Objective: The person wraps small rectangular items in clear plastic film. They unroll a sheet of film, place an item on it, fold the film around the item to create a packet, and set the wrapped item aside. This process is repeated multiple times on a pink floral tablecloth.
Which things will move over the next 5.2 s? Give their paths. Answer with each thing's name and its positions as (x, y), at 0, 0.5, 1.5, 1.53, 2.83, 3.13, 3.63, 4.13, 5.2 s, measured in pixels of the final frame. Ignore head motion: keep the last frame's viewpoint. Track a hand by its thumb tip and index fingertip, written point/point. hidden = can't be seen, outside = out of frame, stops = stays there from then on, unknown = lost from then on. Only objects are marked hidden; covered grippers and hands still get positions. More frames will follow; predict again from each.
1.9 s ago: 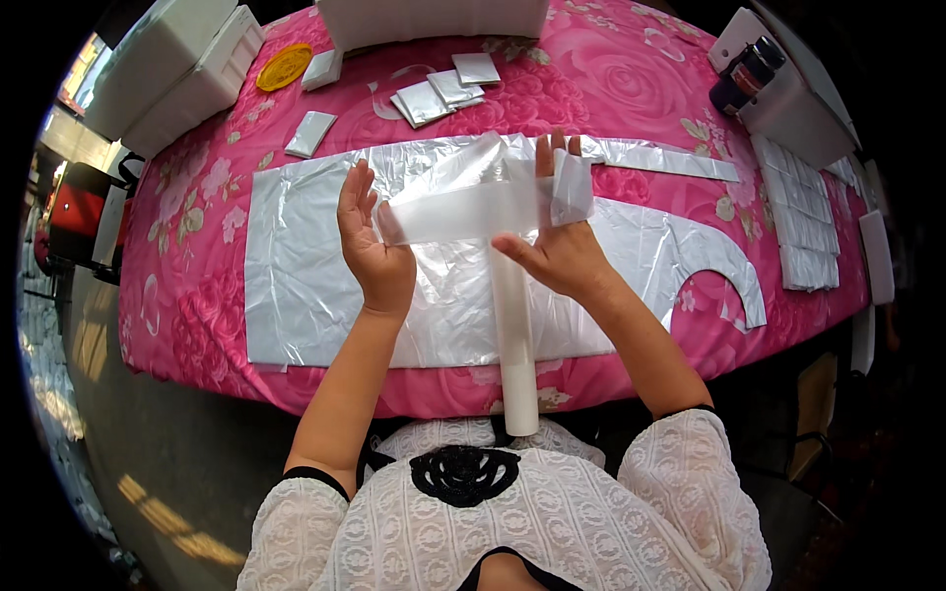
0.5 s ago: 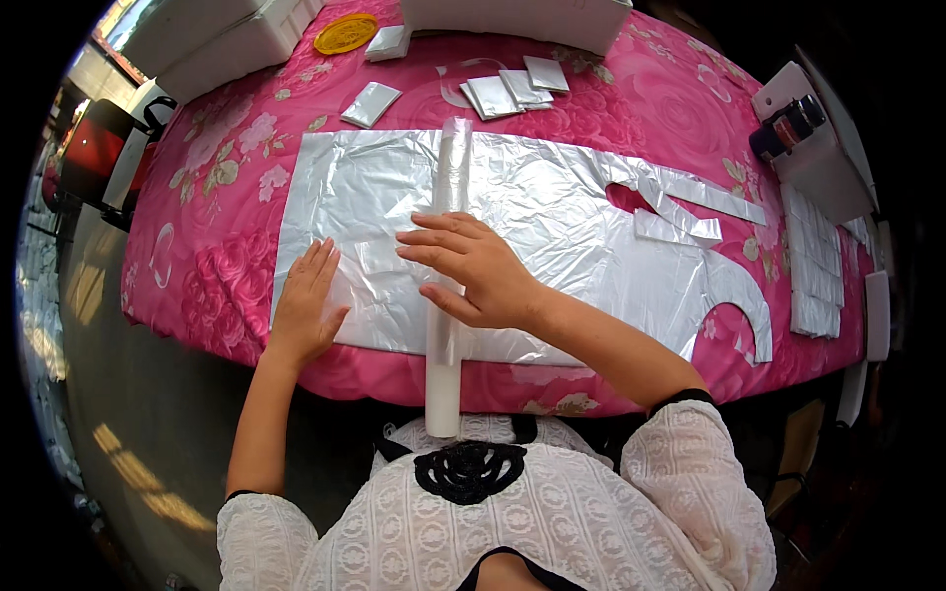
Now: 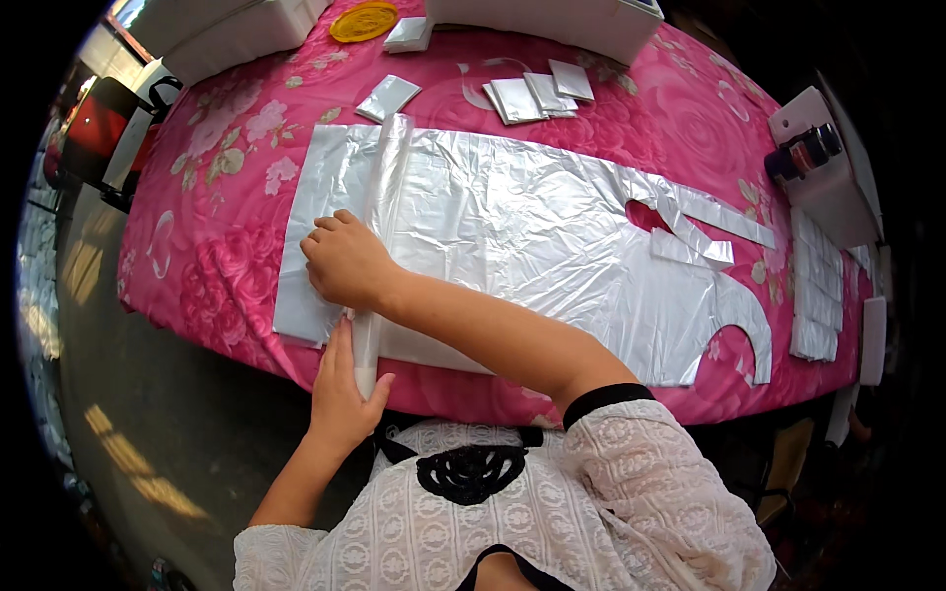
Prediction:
white plastic pipe: (374, 254) (355, 273) (512, 313) (512, 313) (466, 274) (463, 265) (476, 252) (492, 253) (488, 342)
translucent plastic apron: (372, 236) (356, 242) (529, 237) (529, 238) (479, 210) (465, 197) (490, 188) (508, 207) (507, 324)
left hand: (382, 379)/(343, 323) (372, 406)/(364, 374) (453, 450)/(505, 420) (452, 447)/(505, 421) (476, 379)/(467, 351) (460, 371)/(468, 349) (452, 375)/(470, 334) (441, 337)/(463, 329) (458, 407)/(436, 391)
right hand: (315, 270)/(313, 253) (338, 267)/(365, 199) (513, 292)/(443, 230) (510, 292)/(445, 235) (476, 353)/(486, 354) (471, 354)/(467, 338) (476, 369)/(460, 343) (459, 368)/(461, 347) (543, 272)/(550, 270)

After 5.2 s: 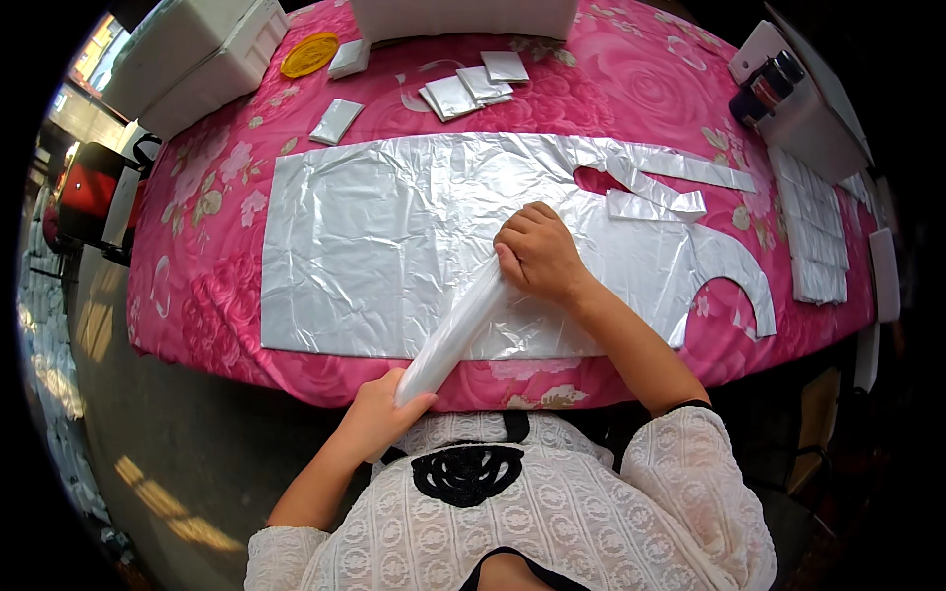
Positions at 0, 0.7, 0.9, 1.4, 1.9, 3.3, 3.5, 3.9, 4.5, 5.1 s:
white plastic pipe: (455, 331) (446, 341) (435, 353) (387, 387) (456, 286) (507, 288) (510, 283) (510, 283) (541, 253) (598, 192)
translucent plastic apron: (470, 310) (474, 308) (475, 301) (545, 244) (518, 260) (517, 260) (518, 258) stops
left hand: (435, 398)/(417, 386) (428, 405)/(417, 396) (426, 408)/(415, 394) (320, 442)/(330, 406) (387, 283)/(407, 254) (482, 371)/(495, 306) (480, 384)/(494, 318) (499, 397)/(509, 331) stops
right hand: (495, 254)/(504, 251) (537, 212)/(539, 219) (545, 199)/(545, 205) (624, 154)/(625, 158) (567, 166)/(567, 169) (561, 169)/(564, 168) (561, 168)/(564, 166) (581, 164)/(583, 157) (568, 281)/(566, 249) (614, 237)/(618, 196)

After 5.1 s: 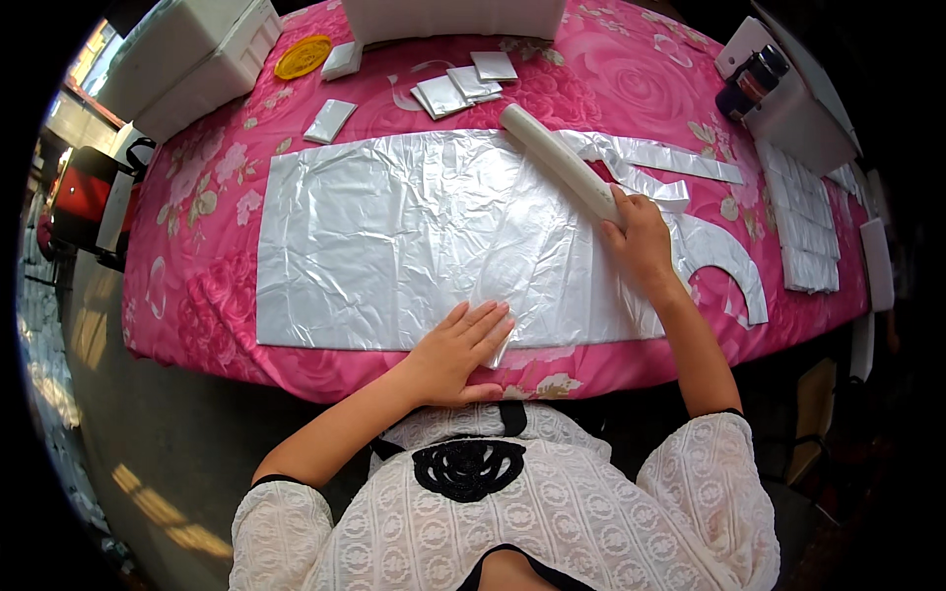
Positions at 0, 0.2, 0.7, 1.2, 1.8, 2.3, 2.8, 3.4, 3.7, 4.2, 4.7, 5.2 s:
white plastic pipe: (588, 186) (532, 255) (503, 185) stops
translucent plastic apron: (517, 248) (515, 259) (517, 262) (517, 260) (516, 270) (504, 259) (513, 253) (513, 259) (516, 256) (515, 299) (516, 307) (517, 307)
left hand: (498, 390)/(508, 319) (491, 378)/(503, 309) (510, 383)/(521, 325) (492, 352)/(518, 334) (485, 335)/(508, 307) (496, 267)/(483, 242) (513, 317)/(510, 263) (503, 291)/(509, 253) (498, 280)/(512, 253) (487, 333)/(505, 317) stops
right hand: (605, 230)/(609, 190) (566, 281)/(551, 240) (525, 203)/(506, 169) (539, 251)/(499, 218) (526, 321)/(510, 304) (521, 276)/(523, 274) (525, 268)/(534, 227) (527, 270)/(517, 237) (540, 271)/(520, 238) (536, 324)/(518, 311) stops

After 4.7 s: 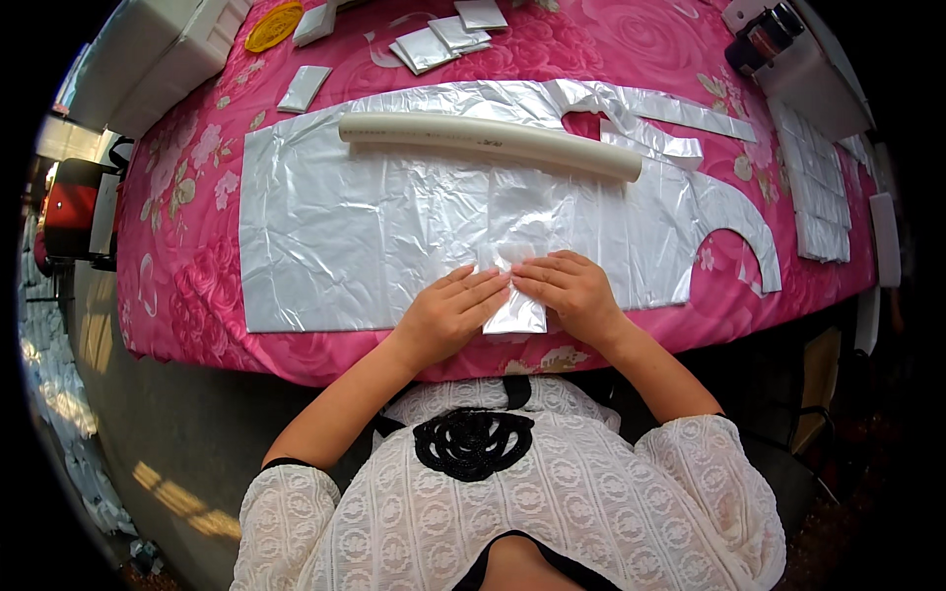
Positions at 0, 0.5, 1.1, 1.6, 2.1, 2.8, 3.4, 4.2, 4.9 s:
translucent plastic apron: (516, 273) (516, 272) (513, 276) (515, 278) (518, 288) (521, 284) (510, 234) (509, 253) (517, 257)
left hand: (485, 307)/(506, 291) (482, 307)/(507, 292) (494, 324)/(507, 312) (496, 320)/(510, 310) (488, 313)/(510, 301) (487, 306)/(508, 287) (490, 246)/(477, 210) (497, 273)/(505, 247) (502, 285)/(507, 247)
right hand: (536, 293)/(520, 278) (538, 294)/(523, 280) (535, 300)/(531, 300) (529, 312)/(523, 304) (534, 299)/(521, 289) (547, 289)/(529, 278) (527, 243)/(540, 249) (527, 203)/(533, 183) (541, 208)/(550, 189)

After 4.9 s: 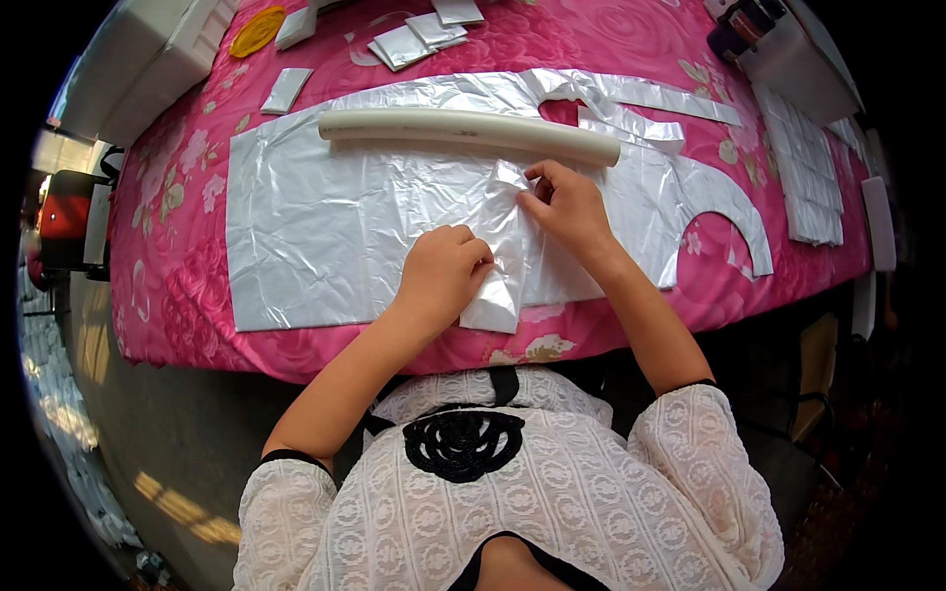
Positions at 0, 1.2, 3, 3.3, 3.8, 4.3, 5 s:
white plastic pipe: (471, 129) (471, 129) (492, 109) (559, 111) stops
translucent plastic apron: (500, 248) (436, 256) (389, 243) (341, 226) (323, 239) (333, 222) (324, 239)
left hand: (485, 276)/(488, 238) (389, 317)/(390, 292) (335, 197)/(343, 203) (269, 209)/(276, 212) (290, 228)/(268, 209) (283, 235)/(259, 208) (314, 251)/(281, 221)
right hand: (522, 198)/(531, 179) (501, 261)/(497, 234) (550, 135)/(551, 99) (601, 166)/(609, 129) (338, 261)/(332, 230) (405, 199)/(404, 195) (339, 266)/(323, 219)

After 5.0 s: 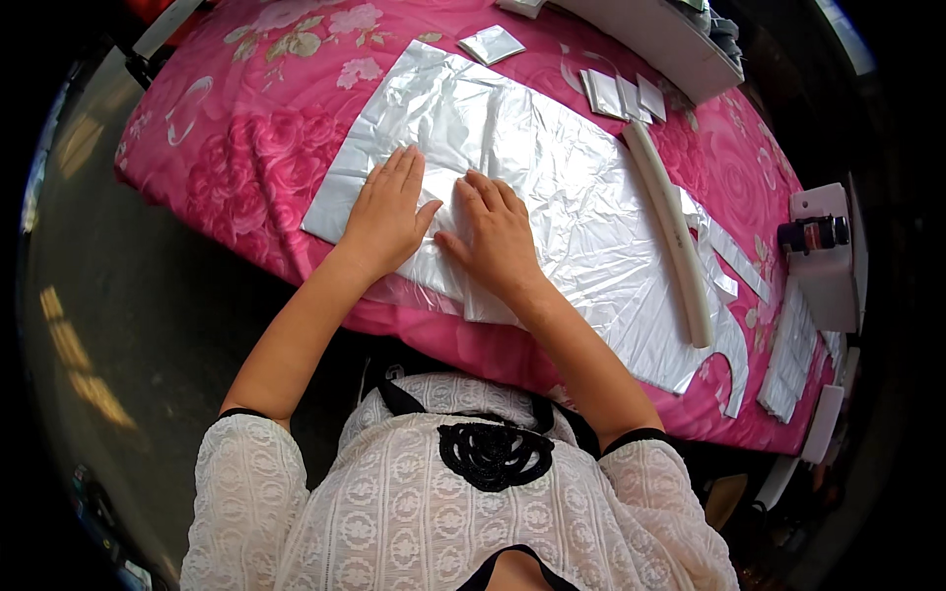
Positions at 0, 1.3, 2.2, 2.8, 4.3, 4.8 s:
translucent plastic apron: (451, 199) (479, 200) (567, 231) (581, 243) stops
left hand: (433, 204)/(418, 153) (420, 197)/(415, 129) (395, 184)/(400, 119) (403, 151)/(415, 117) (477, 168)/(480, 126) (473, 168)/(478, 125)
right hand: (447, 233)/(463, 182) (532, 226)/(551, 189) (755, 300)/(752, 298) (719, 287)/(731, 271) (755, 292)/(763, 282) (683, 191)/(691, 182)

